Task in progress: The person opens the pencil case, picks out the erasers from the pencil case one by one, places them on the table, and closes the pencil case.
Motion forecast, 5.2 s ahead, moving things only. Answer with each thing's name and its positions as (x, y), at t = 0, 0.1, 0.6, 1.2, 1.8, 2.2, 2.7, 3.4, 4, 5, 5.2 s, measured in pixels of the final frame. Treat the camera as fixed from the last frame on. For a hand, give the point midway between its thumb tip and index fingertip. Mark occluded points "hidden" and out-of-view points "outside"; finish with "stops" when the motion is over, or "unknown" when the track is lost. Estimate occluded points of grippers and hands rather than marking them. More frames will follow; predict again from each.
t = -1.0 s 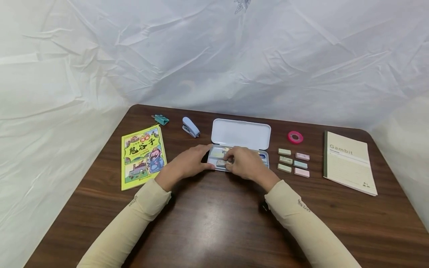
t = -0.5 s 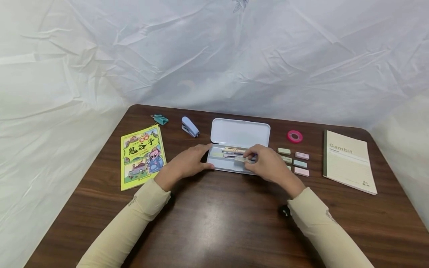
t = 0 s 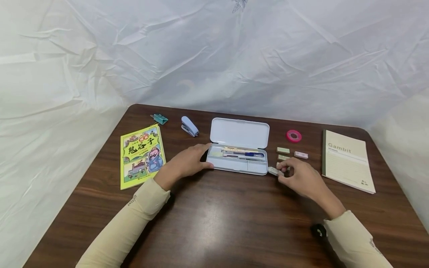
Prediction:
yellow-green eraser: (216, 153) (216, 153) (216, 153) (216, 153) (216, 153) (216, 153) (215, 153) (217, 154) (231, 151) (300, 180) (300, 180)
right hand: (280, 174) (283, 176) (286, 178) (269, 161) (221, 153) (219, 153) (219, 155) (222, 156) (238, 155) (306, 183) (307, 184)

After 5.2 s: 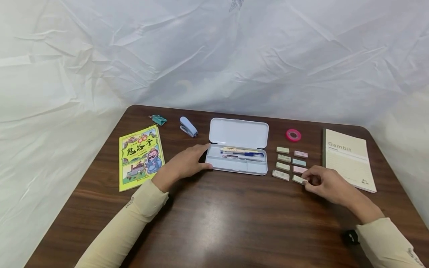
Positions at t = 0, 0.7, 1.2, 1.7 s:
pale blue hinged pencil case: (237, 147) (237, 147) (237, 147) (237, 157)
left hand: (213, 156) (212, 145) (215, 121) (220, 149)
right hand: (307, 184) (279, 140) (268, 124) (262, 154)

